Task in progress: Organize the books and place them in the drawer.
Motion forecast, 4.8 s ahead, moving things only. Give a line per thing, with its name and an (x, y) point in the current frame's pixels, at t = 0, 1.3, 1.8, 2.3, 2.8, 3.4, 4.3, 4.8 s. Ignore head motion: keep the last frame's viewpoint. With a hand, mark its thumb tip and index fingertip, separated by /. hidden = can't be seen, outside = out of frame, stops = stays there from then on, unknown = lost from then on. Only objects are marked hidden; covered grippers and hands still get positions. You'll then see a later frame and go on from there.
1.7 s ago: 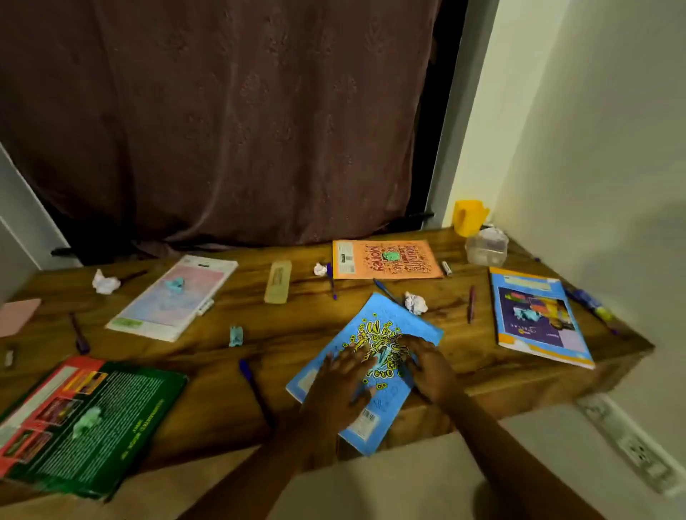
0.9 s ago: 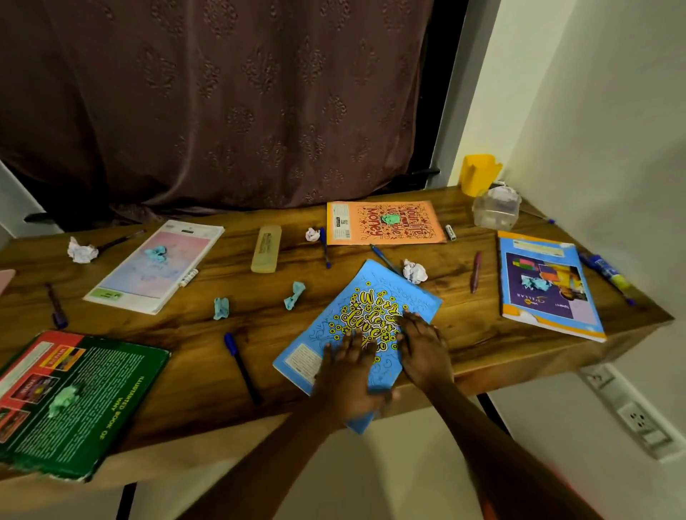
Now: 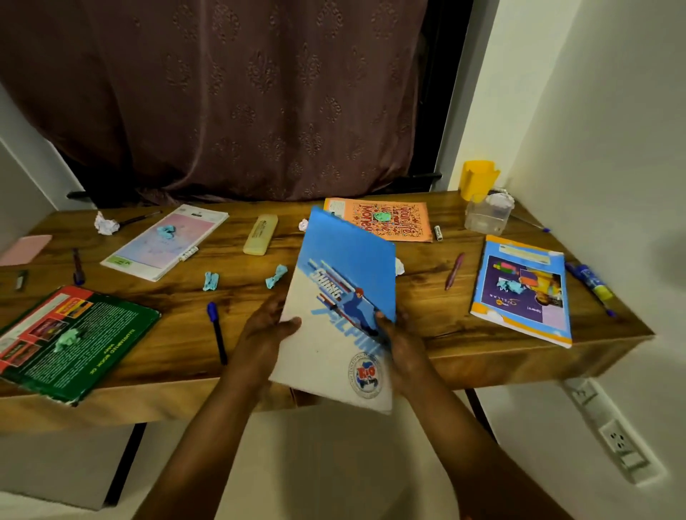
orange notebook with sunset car cover: (381, 220) (381, 220) (381, 220) (381, 220) (369, 217) (365, 187) (350, 288) (338, 309)
green crumpled paper: (383, 217) (378, 213) (367, 214) (408, 250) stops
left hand: (301, 316)/(301, 292) (344, 238)/(342, 225) (342, 240)/(340, 226) (341, 241)/(339, 227) (342, 241)/(339, 227) (352, 193)/(356, 188) (319, 297)/(321, 294) (304, 315)/(291, 298)
right hand: (373, 312)/(374, 304) (393, 228)/(381, 210) (373, 219)/(364, 205) (414, 247)/(399, 243) (392, 238)/(391, 223) (392, 183)/(381, 176) (376, 283)/(379, 287) (360, 305)/(377, 301)

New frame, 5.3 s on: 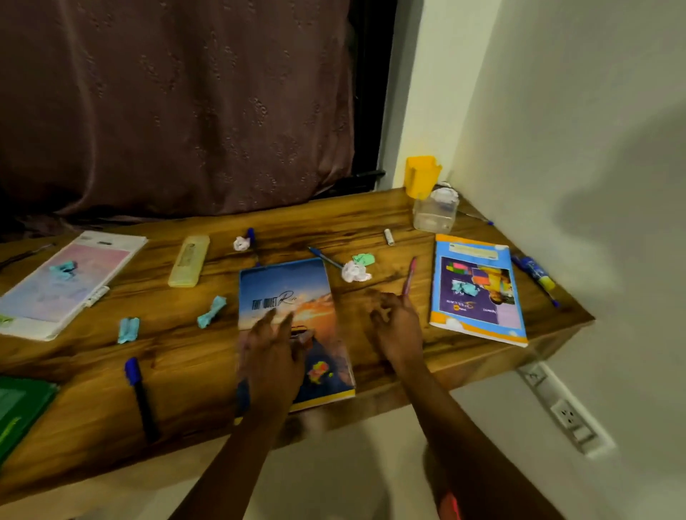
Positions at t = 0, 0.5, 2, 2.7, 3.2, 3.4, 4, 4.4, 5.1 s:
orange notebook with sunset car cover: (292, 330) (320, 328) (320, 328) (320, 328) (285, 263) (289, 259) stops
orange-bordered notebook with rocky landscape cover: (477, 287) (477, 285) (402, 205) (295, 334) (310, 326) (314, 323) (326, 317) stops
green and red Book of Why: (19, 407) (19, 407) (19, 407) (19, 407) (19, 407) (19, 407) (19, 407) outside outside
blue crumpled paper: (465, 287) (458, 288) (508, 281) (508, 281) (508, 281) (508, 281) hidden hidden hidden
left hand: (298, 341)/(290, 315) (463, 333)/(455, 306) (364, 248)/(334, 218) (261, 349)/(236, 327) (274, 340)/(261, 318) (265, 334)/(264, 317) outside outside outside
right hand: (373, 306)/(378, 296) (474, 305)/(461, 289) (450, 206)/(446, 196) (320, 315)/(328, 308) (328, 314)/(345, 295) (321, 309)/(337, 279) (20, 400)/(11, 372) outside/(6, 412) outside/(8, 396)

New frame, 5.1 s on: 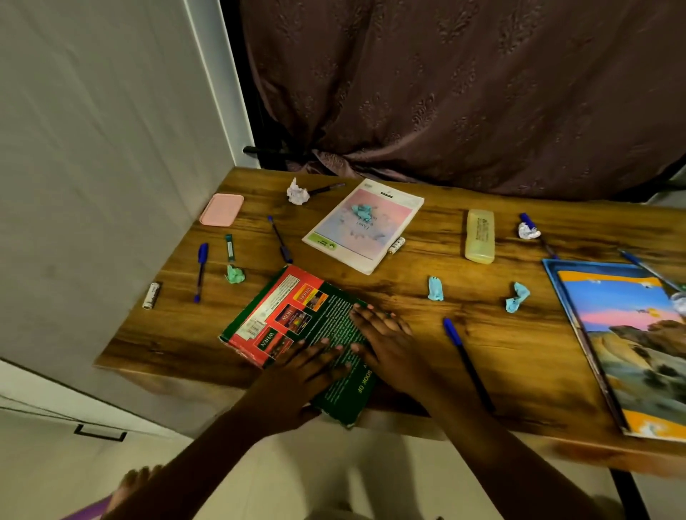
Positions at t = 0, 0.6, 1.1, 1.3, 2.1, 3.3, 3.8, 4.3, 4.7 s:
green and red Book of Why: (309, 341) (329, 297) (358, 325) (357, 351) (350, 348) (350, 348) (350, 348) (350, 348) (412, 310)
pastel Win Learn notebook: (364, 224) (364, 224) (364, 224) (364, 224) (364, 224) (370, 219) (393, 162) (357, 326) (353, 329)
left hand: (330, 425)/(349, 363) (327, 317)/(341, 287) (311, 266)/(317, 259) (328, 306)/(326, 294) (360, 236)/(359, 210) (364, 180)/(359, 178) (364, 124)/(368, 119) (317, 288)/(319, 290) unknown
right hand: (352, 338)/(352, 315) (441, 270)/(415, 256) (391, 315)/(399, 302) (395, 337)/(408, 324) (391, 251)/(399, 234) (382, 227)/(393, 208) (423, 196)/(406, 208) (384, 307)/(396, 282) (388, 327)/(412, 312)

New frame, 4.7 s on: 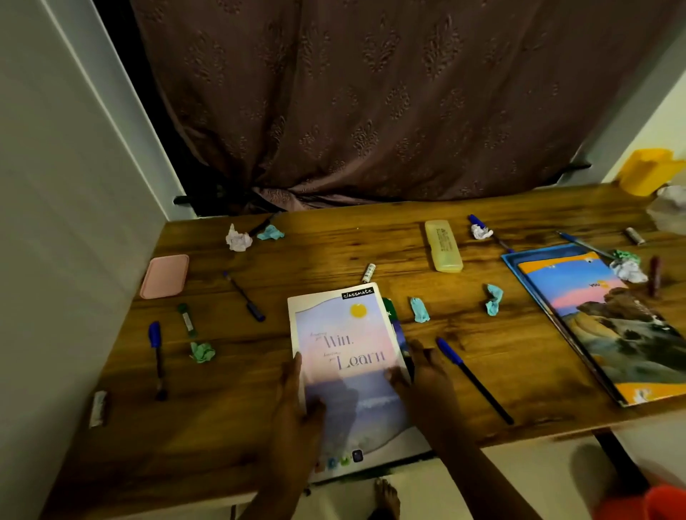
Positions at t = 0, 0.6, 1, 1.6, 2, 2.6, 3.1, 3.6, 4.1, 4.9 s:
green and red Book of Why: (397, 332) (369, 304) (384, 344) stops
pastel Win Learn notebook: (352, 377) (328, 340) (331, 341) (439, 359) stops
wooden desk drawer: (625, 426) (625, 426) (625, 426) (625, 426) (625, 426) (625, 426) outside outside outside outside
right hand: (388, 366)/(405, 341) (362, 339)/(371, 318) (463, 367)/(463, 350) (602, 367)/(615, 346) outside outside outside outside outside outside

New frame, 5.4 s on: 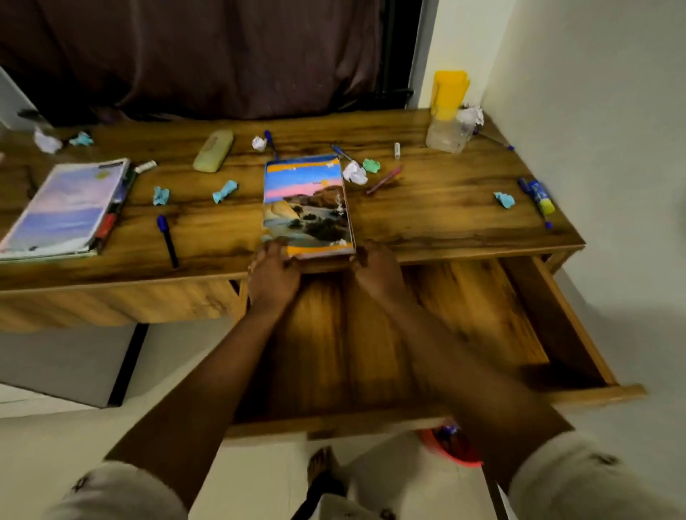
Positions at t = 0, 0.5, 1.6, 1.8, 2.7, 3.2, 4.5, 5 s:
orange-bordered notebook with rocky landscape cover: (307, 206) (306, 235) (383, 362) (387, 322) (387, 329) (435, 322) (491, 315) (491, 315)
green and red Book of Why: (110, 217) (110, 217) (110, 217) (110, 217) (110, 217) (110, 217) (110, 217) (124, 206)
left hand: (297, 255)/(283, 242) (279, 262)/(265, 245) (346, 378)/(344, 377) (360, 340)/(355, 336) (367, 352)/(354, 335) (406, 335)/(398, 319) (94, 265)/(94, 250) (47, 239)/(34, 235)
right hand: (353, 258)/(357, 249) (335, 254)/(345, 241) (423, 369)/(421, 368) (417, 330)/(427, 325) (436, 349)/(439, 339) (454, 351)/(473, 325) (165, 270)/(163, 252) (77, 237)/(100, 213)

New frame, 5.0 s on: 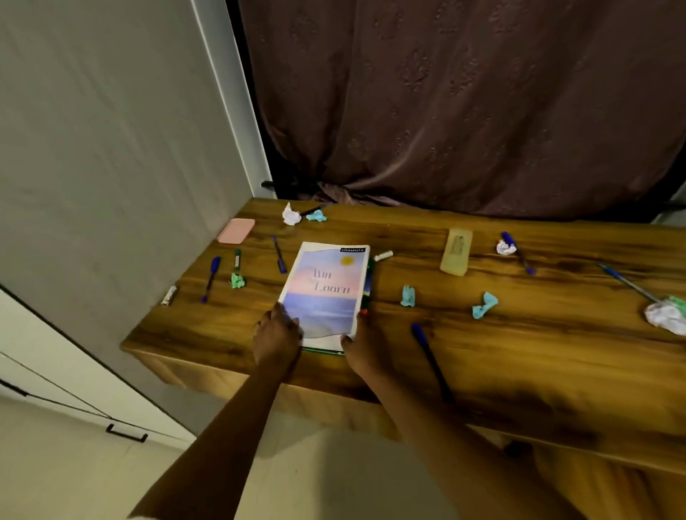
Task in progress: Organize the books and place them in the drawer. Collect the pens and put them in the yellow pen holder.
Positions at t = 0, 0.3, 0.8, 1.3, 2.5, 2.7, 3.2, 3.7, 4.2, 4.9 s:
green and red Book of Why: (367, 298) (370, 352) (382, 386) outside outside outside outside hidden hidden hidden
pastel Win Learn notebook: (325, 294) (318, 348) (318, 380) outside outside outside outside outside hidden hidden
wooden desk drawer: (600, 488) (600, 488) (600, 488) (600, 488) (600, 488) (600, 488) (600, 488) outside (618, 471) (622, 485)
left hand: (298, 322)/(284, 312) (286, 387)/(270, 376) (277, 404)/(276, 403) outside outside outside outside outside outside outside
right hand: (339, 334)/(357, 308) (353, 392)/(364, 370) (356, 411)/(366, 402) outside outside outside outside outside outside outside

